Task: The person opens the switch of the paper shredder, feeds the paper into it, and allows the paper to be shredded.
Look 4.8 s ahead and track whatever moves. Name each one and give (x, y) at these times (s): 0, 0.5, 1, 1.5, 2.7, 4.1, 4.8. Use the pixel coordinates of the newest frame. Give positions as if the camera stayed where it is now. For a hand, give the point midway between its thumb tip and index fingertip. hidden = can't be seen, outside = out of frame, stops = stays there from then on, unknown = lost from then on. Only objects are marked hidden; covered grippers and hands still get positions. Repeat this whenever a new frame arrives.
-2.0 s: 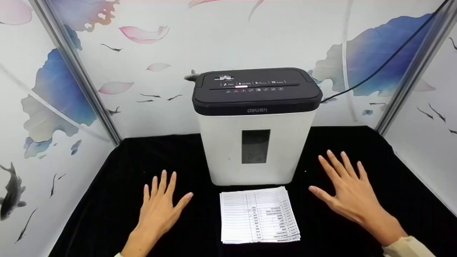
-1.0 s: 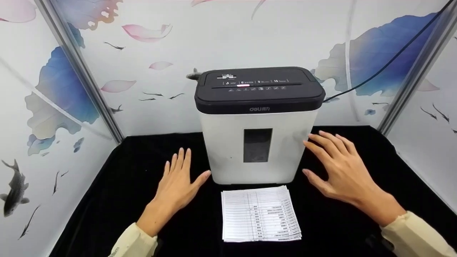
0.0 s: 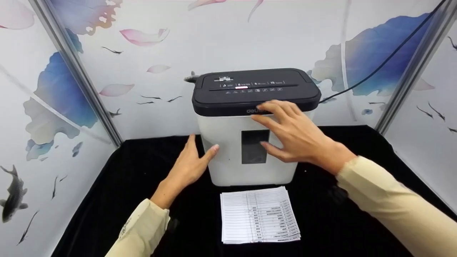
left hand: (208, 141) (211, 125) (213, 119) (214, 118) unknown
right hand: (261, 131) (238, 110) (225, 92) (220, 85) (221, 83) (232, 87) (250, 105)

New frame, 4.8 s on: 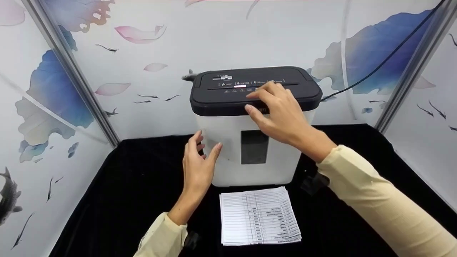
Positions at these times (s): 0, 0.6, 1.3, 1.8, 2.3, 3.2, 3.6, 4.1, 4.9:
printed paper sheet: (258, 216) (258, 216) (258, 216) (258, 216) (258, 216) (260, 215) (259, 215) (259, 214) (257, 202)
left hand: (214, 138) (219, 162) (220, 185) (223, 203) (226, 208) (228, 215) (227, 216) (228, 218) (227, 207)
right hand: (250, 105) (270, 130) (280, 157) (284, 177) (289, 188) (294, 211) (294, 213) (293, 212) (293, 201)

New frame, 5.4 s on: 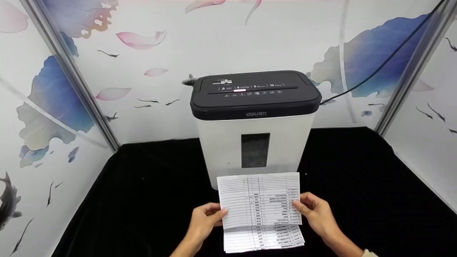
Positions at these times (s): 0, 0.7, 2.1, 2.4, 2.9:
printed paper sheet: (260, 201) (261, 189) (254, 139) (253, 122) (251, 90)
left hand: (231, 208) (229, 196) (217, 151) (213, 134) (209, 103)
right hand: (296, 202) (298, 190) (301, 142) (299, 127) (298, 92)

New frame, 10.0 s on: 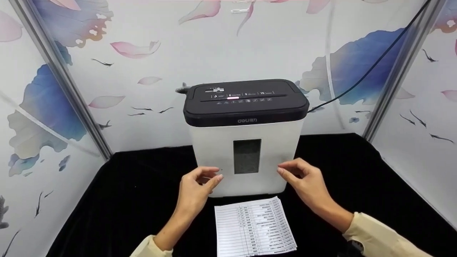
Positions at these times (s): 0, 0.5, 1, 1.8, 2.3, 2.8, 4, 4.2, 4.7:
printed paper sheet: (253, 227) (253, 227) (253, 227) (253, 228) (250, 228) (251, 225) (249, 215) (249, 214) (249, 209)
left hand: (225, 173) (223, 196) (220, 211) (222, 229) (221, 230) (220, 229) (219, 219) (218, 218) (216, 210)
right hand: (281, 168) (280, 188) (283, 205) (286, 220) (287, 224) (287, 221) (286, 213) (286, 211) (286, 208)

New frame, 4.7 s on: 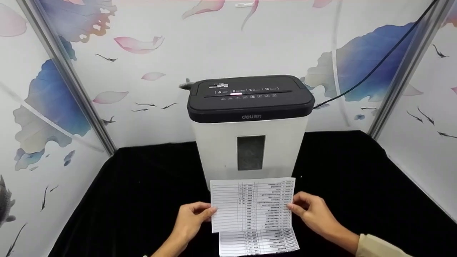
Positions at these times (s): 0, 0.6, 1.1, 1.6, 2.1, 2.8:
printed paper sheet: (252, 206) (254, 188) (253, 178) (251, 163) (251, 142) (254, 113)
left hand: (219, 207) (220, 192) (218, 183) (214, 168) (212, 151) (212, 122)
right hand: (290, 205) (294, 188) (294, 178) (294, 164) (295, 144) (300, 116)

